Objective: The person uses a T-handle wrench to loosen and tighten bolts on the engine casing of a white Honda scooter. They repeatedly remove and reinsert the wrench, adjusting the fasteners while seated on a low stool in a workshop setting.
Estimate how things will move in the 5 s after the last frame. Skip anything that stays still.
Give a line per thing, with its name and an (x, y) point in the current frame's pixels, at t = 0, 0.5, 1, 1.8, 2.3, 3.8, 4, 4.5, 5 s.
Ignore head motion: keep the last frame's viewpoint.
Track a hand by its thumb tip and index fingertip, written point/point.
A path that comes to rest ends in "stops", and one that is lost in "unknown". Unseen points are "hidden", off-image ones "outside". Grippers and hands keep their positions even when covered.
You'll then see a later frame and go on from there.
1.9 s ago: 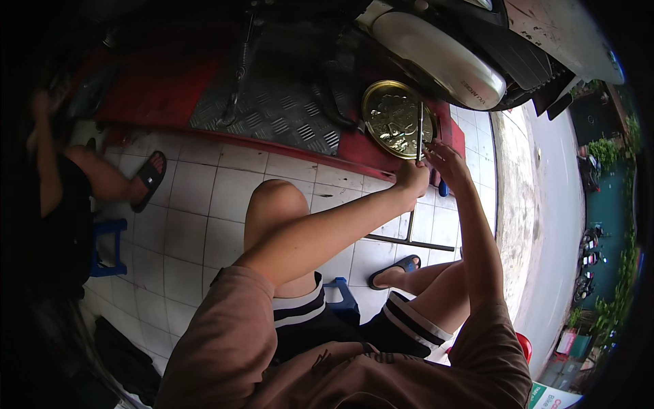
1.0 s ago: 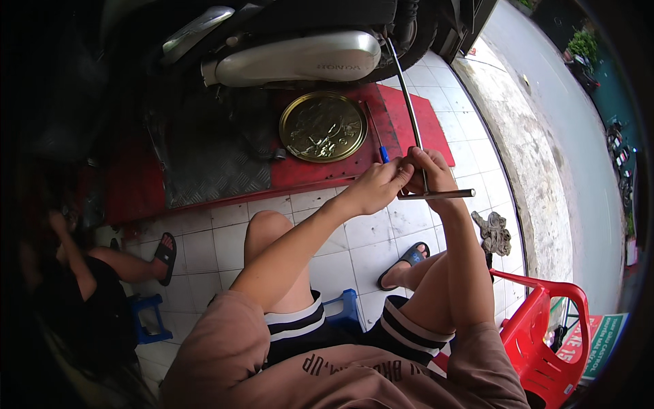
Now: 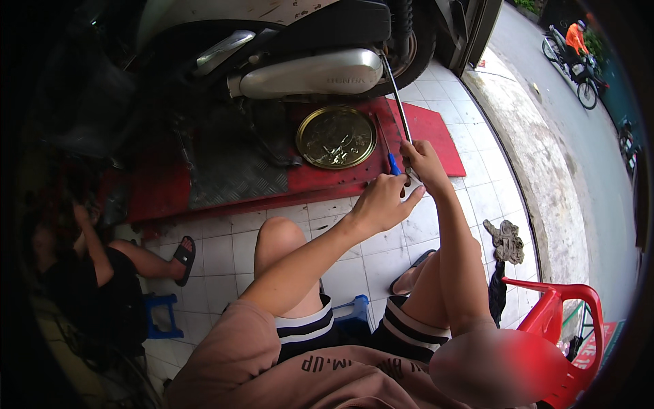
metal T-handle wrench: (406, 127) (406, 116) (416, 126) (423, 117) (418, 114) (422, 114) (416, 115) stops
left hand: (419, 189)/(407, 193) (419, 138)/(419, 172) (413, 144)/(430, 177) (388, 177)/(395, 178) (441, 146)/(445, 162) (430, 119)/(437, 127) (423, 120)/(430, 128) (417, 117)/(424, 124) (419, 116)/(426, 124)
right hand: (402, 141)/(406, 160) (399, 125)/(408, 138) (506, 132)/(498, 144) (470, 148)/(460, 145) (425, 165)/(418, 147) (442, 184)/(457, 143) (412, 208)/(422, 168) (415, 210)/(418, 158) (435, 193)/(452, 144)

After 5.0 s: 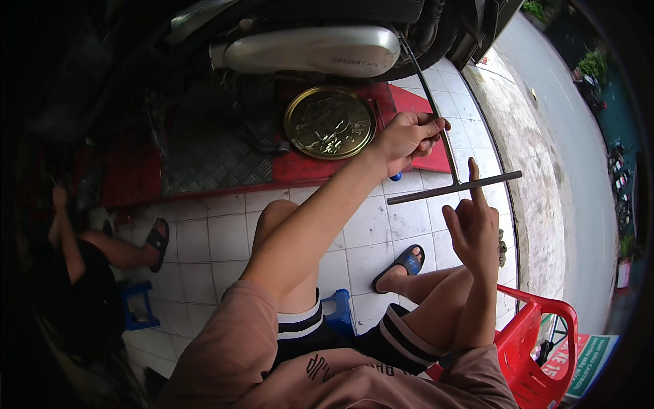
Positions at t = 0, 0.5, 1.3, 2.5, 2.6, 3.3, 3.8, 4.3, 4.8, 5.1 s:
metal T-handle wrench: (439, 121) (430, 122) (433, 124) (395, 145) (391, 144) (369, 143) (381, 151) (389, 151) (351, 127) (355, 116)
left hand: (442, 120)/(447, 130) (431, 113)/(435, 124) (433, 111)/(437, 120) (400, 148)/(396, 168) (399, 150)/(393, 170) (375, 153)/(367, 168) (380, 161)/(369, 179) (389, 163)/(377, 176) (344, 86)/(342, 111) (344, 67)/(346, 91)
right hand: (448, 210)/(475, 160) (421, 233)/(433, 172) (418, 231)/(429, 184) (443, 132)/(434, 131) (436, 121)/(426, 121) (398, 79)/(406, 84) (365, 166)/(376, 165) (393, 275)/(403, 274) (376, 185)/(355, 193) (382, 140)/(359, 170)

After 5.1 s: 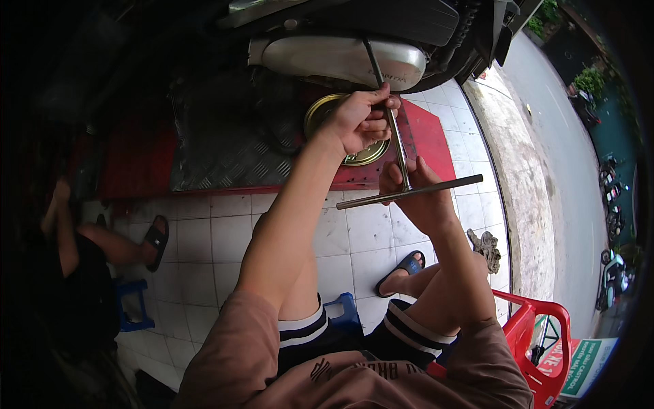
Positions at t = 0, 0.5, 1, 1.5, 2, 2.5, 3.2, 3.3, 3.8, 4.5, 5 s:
metal T-handle wrench: (394, 128) (406, 124) (406, 112) (405, 122) (387, 120) (391, 124) (390, 125) (388, 123) (391, 122) (406, 122) (401, 119)
left hand: (383, 82)/(385, 104) (370, 92)/(377, 96) (495, 168)/(471, 150) (346, 92)/(365, 135) (421, 235)/(422, 182) (421, 229)/(409, 174) (416, 226)/(371, 167) (423, 234)/(388, 175) (418, 226)/(380, 171) (419, 242)/(415, 184) (377, 188)/(369, 175)
right hand: (419, 151)/(398, 176) (414, 119)/(417, 153) (408, 116)/(398, 140) (406, 140)/(385, 148) (401, 137)/(380, 143) (398, 131)/(376, 134) (398, 121)/(374, 123) (400, 120)/(375, 122) (395, 115)/(374, 116) (407, 104)/(385, 104) (412, 117)/(391, 123)

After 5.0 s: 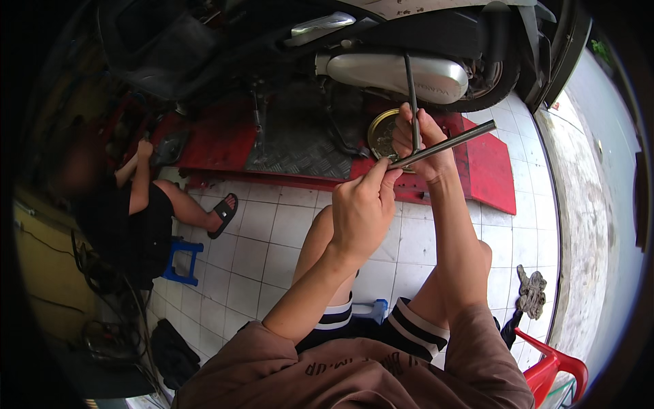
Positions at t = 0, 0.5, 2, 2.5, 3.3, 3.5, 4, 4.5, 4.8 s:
metal T-handle wrench: (415, 115) (413, 107) (406, 112) (424, 119) (430, 130) (425, 131) (457, 162) (498, 185) (509, 190)
left hand: (392, 170)/(388, 160) (432, 213)/(406, 162) (437, 215)/(413, 156) (420, 256)/(410, 245) (409, 59)/(398, 47) (408, 56)/(398, 48) (412, 75)/(397, 67) (400, 56)/(387, 53) (398, 70)/(392, 73)
right hand: (424, 113)/(407, 118) (427, 124)/(408, 128) (418, 112)/(402, 114) (431, 105)/(413, 113) (433, 113)/(430, 132) (427, 115)/(426, 134) (461, 158)/(464, 180) (495, 169)/(496, 190) (506, 175)/(506, 194)

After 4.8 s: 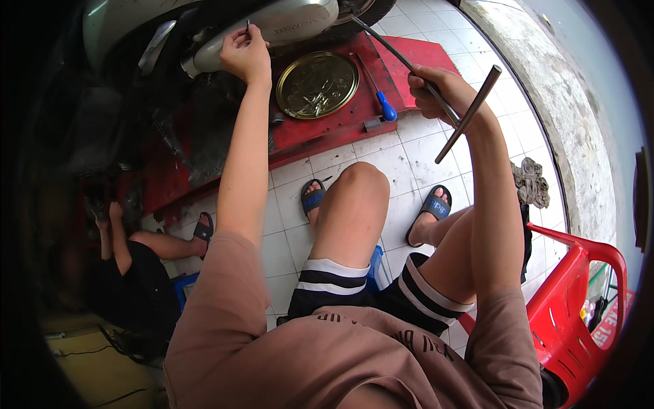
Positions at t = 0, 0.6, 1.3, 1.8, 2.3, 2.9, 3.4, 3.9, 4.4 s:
metal T-handle wrench: (424, 82) (351, 84) (217, 93) (210, 99) (184, 113) (193, 107) stops
left hand: (253, 30)/(250, 36) (316, 101)/(322, 109) (225, 144)/(231, 153) (231, 143)/(218, 154) (178, 155)/(228, 143) (253, 187)/(218, 152) (234, 178)/(198, 148) (250, 182)/(212, 142) (237, 178)/(200, 151)
right hand: (413, 67)/(421, 87) (340, 73)/(362, 96) (227, 71)/(228, 90) (218, 73)/(219, 93) (197, 121)/(198, 133) (204, 112)/(206, 122) (206, 110)/(202, 115) (208, 100)/(201, 108) (207, 101)/(200, 106)

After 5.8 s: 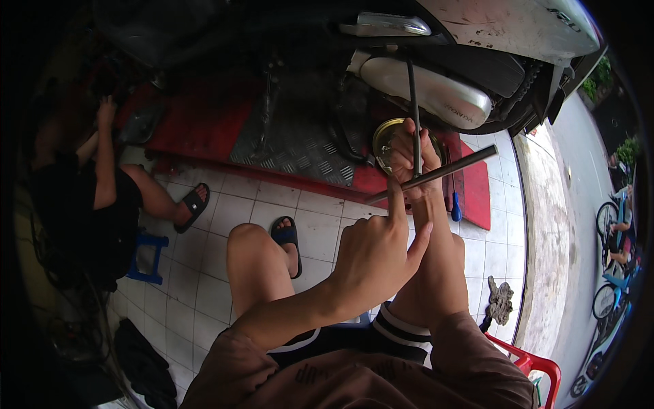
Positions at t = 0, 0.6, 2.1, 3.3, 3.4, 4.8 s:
metal T-handle wrench: (416, 131) (419, 130) (440, 137) (479, 170) (477, 169) (349, 117)
left hand: (426, 231)/(398, 178) (437, 235)/(403, 186) (404, 229)/(382, 237) (397, 158)/(388, 157) (400, 155)/(392, 158) (343, 164)/(315, 168)
right hand: (426, 132)/(407, 127) (430, 128)/(414, 125) (449, 122)/(437, 138) (480, 145)/(466, 144) (478, 145)/(463, 145) (355, 85)/(335, 98)

